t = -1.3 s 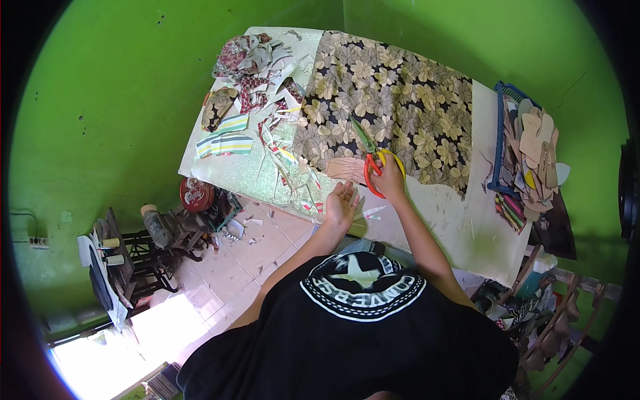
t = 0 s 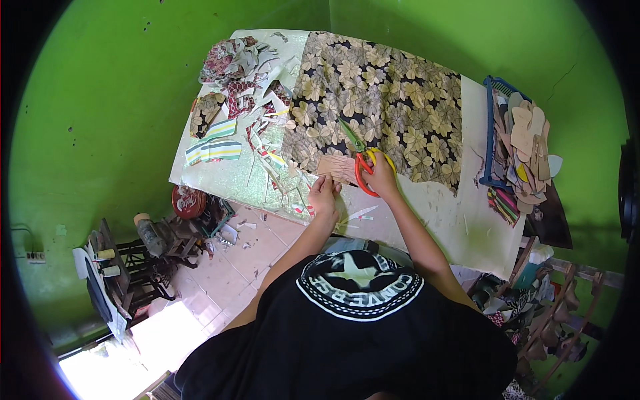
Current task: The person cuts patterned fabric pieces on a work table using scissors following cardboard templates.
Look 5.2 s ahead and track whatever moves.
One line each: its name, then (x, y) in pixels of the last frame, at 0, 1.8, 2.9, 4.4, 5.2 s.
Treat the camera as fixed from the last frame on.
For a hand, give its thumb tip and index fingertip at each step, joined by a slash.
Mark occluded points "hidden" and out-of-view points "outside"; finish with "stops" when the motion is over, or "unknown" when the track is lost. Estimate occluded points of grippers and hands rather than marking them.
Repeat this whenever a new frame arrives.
red and yellow handled scissors: (361, 152) (358, 150) (380, 161) (395, 194) (396, 194)
left hand: (329, 175)/(328, 177) (351, 182)/(341, 167) (361, 189)/(326, 169) (358, 193)/(317, 176) (358, 193)/(317, 176)
right hand: (361, 172)/(371, 159) (360, 172)/(368, 156) (373, 175)/(383, 169) (397, 197)/(398, 208) (398, 197)/(407, 211)

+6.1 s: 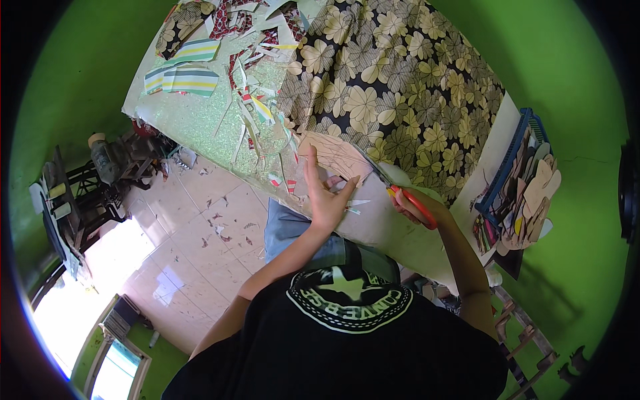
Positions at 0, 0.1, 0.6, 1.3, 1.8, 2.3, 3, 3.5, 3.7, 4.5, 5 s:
red and yellow handled scissors: (391, 187) (391, 187) (394, 188) (393, 182) (394, 182) (393, 176) (396, 171) (392, 165) (393, 165) (390, 160) (385, 157)
tan cardboard template: (335, 156) (335, 156) (336, 157) (339, 157) (339, 158) (340, 158) (342, 160) (342, 160) (343, 161) stops
left hand: (356, 181)/(313, 148) (356, 181)/(313, 148) (357, 181)/(313, 148) (358, 183)/(314, 148) (356, 184)/(313, 147) (358, 186)/(316, 148) (359, 187)/(316, 148) (359, 189)/(317, 149) (359, 190)/(319, 149) (359, 194)/(318, 149) (361, 198)/(312, 149)
right hand: (394, 192)/(397, 207) (394, 192)/(399, 208) (396, 194)/(404, 208) (396, 186)/(401, 202) (398, 185)/(405, 202) (400, 179)/(401, 196) (401, 173)/(412, 191) (399, 167)/(409, 187) (398, 167)/(412, 184) (396, 161)/(413, 180) (393, 160)/(413, 178)

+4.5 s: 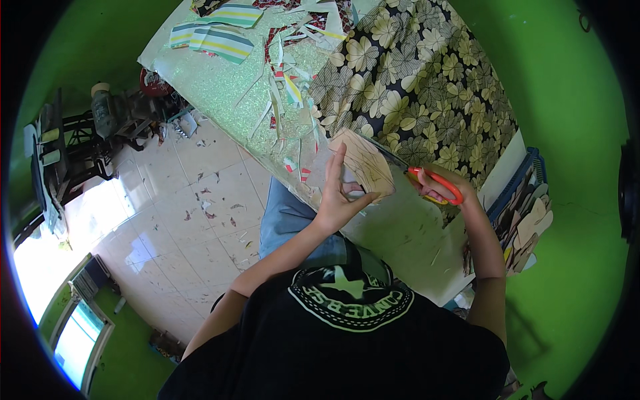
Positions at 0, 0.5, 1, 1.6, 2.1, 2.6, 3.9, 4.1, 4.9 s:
red and yellow handled scissors: (408, 169) (404, 166) (406, 168) (401, 164) (397, 163) (398, 165) (403, 145) (404, 144) (398, 143)
tan cardboard template: (364, 163) (366, 165) (365, 167) (367, 171) (367, 174) (365, 175) (354, 187) (354, 188) (352, 192)
left hand: (372, 197)/(341, 144) (373, 201)/(335, 142) (370, 202)/(335, 142) (372, 207)/(338, 145) (370, 210)/(340, 145) (366, 210)/(340, 145) (340, 219)/(343, 156) (340, 220)/(343, 157) (333, 227)/(344, 163)
right hand: (416, 172)/(424, 193) (413, 170)/(425, 191) (411, 168)/(425, 192) (412, 168)/(426, 189) (409, 165)/(419, 188) (411, 167)/(421, 188) (408, 143)/(428, 160) (411, 146)/(429, 159) (411, 149)/(425, 156)

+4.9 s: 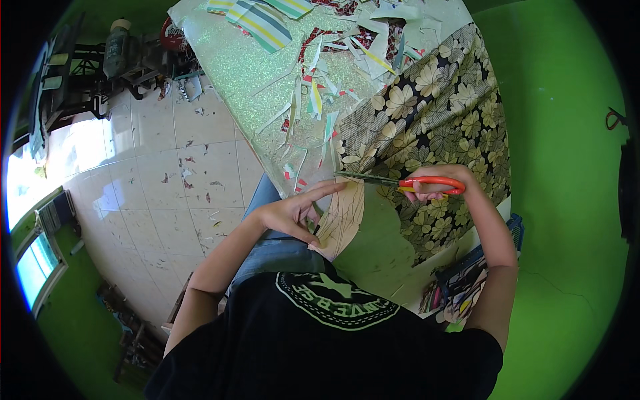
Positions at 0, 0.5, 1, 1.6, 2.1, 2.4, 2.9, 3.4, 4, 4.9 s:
red and yellow handled scissors: (399, 183) (398, 183) (390, 181) (383, 185) (381, 184) (394, 166) (401, 111) (396, 56) (370, 55) (332, 80)
tan cardboard template: (343, 218) (340, 220) (338, 219) (335, 221) (331, 217) (345, 172) (336, 107) (339, 39) (317, 43) (288, 71)
single cut floral fabric piece: hidden hidden hidden hidden hidden hidden (306, 117) outside outside outside
left hand: (316, 246)/(343, 187) (310, 246)/(339, 186) (310, 248)/(339, 188) (306, 244)/(337, 184) (304, 241)/(335, 181) (321, 211)/(343, 141) (301, 160)/(323, 65) (282, 34)/outside outside (298, 5)/outside
right hand: (410, 193)/(420, 202) (406, 190)/(418, 201) (400, 190)/(411, 201) (393, 183)/(400, 206) (388, 193)/(390, 206) (365, 185)/(376, 176) (359, 116)/(377, 114) (356, 49)/(368, 58) (333, 52)/(344, 60) (302, 79)/(313, 84)

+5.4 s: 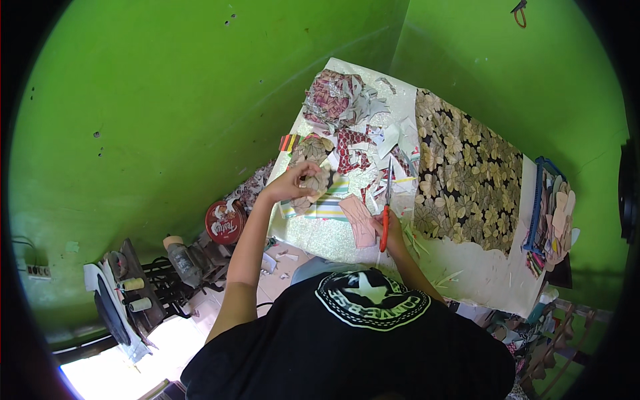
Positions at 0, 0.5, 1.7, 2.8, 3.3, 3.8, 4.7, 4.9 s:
red and yellow handled scissors: (387, 206) (385, 205) (381, 192) (359, 167) (336, 156) (357, 160) (392, 204) (380, 200)
tan cardboard template: (358, 220) (357, 220) (360, 205) (360, 205) (361, 210) (363, 209) (361, 203) (361, 200)
single cut floral fabric piece: (312, 185) (307, 193) (311, 153) hidden hidden hidden hidden hidden
stack of cut floral fabric pieces: (311, 152) (311, 152) (311, 152) (312, 153) (312, 155) (329, 183) (356, 245) (356, 245)
left hand: (316, 190)/(318, 170) (307, 202)/(319, 187) (312, 166)/(295, 151) (311, 165)/(299, 148) (311, 166)/(303, 154) (328, 185)/(329, 159) (348, 217)/(348, 202) (355, 214)/(353, 196)
right hand: (370, 220)/(377, 218) (368, 220)/(375, 216) (371, 206)/(380, 200) (354, 180)/(363, 171) (332, 168)/(340, 157) (341, 184)/(347, 160) (381, 218)/(394, 209) (379, 215)/(387, 204)

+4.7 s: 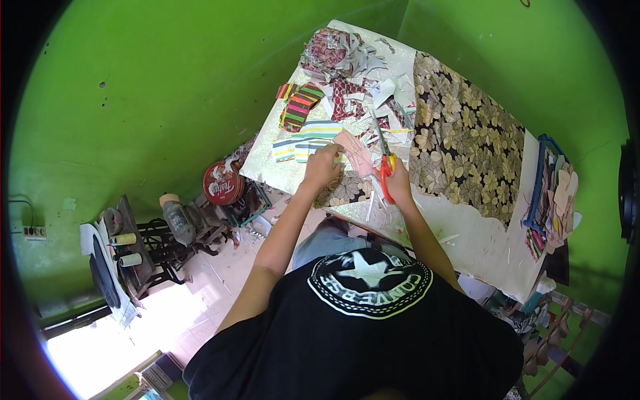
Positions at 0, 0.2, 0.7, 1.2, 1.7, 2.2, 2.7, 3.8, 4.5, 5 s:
red and yellow handled scissors: (387, 157) (375, 153) (395, 152) (467, 183) (469, 176) (470, 178) (449, 163) (421, 161) (423, 148) (444, 158)
tan cardboard template: (355, 153) (355, 152) (371, 156) (438, 172) (451, 171) (453, 175) (424, 162) (400, 170) (403, 168) (417, 166)
left hand: (341, 166)/(341, 150) (349, 164)/(347, 146) (362, 164)/(357, 135) (415, 183)/(399, 158) (398, 170)/(388, 160) (368, 172)/(365, 169) (388, 168)/(380, 171) (387, 183)/(372, 176) (385, 184)/(374, 175) (388, 169)/(371, 158)
right hand: (375, 170)/(389, 162) (374, 169)/(383, 158) (390, 168)/(398, 156) (454, 191)/(459, 185) (465, 188)/(471, 183) (468, 189)/(471, 182) (445, 177)/(449, 167) (421, 175)/(425, 165) (423, 162)/(424, 147) (438, 168)/(442, 163)

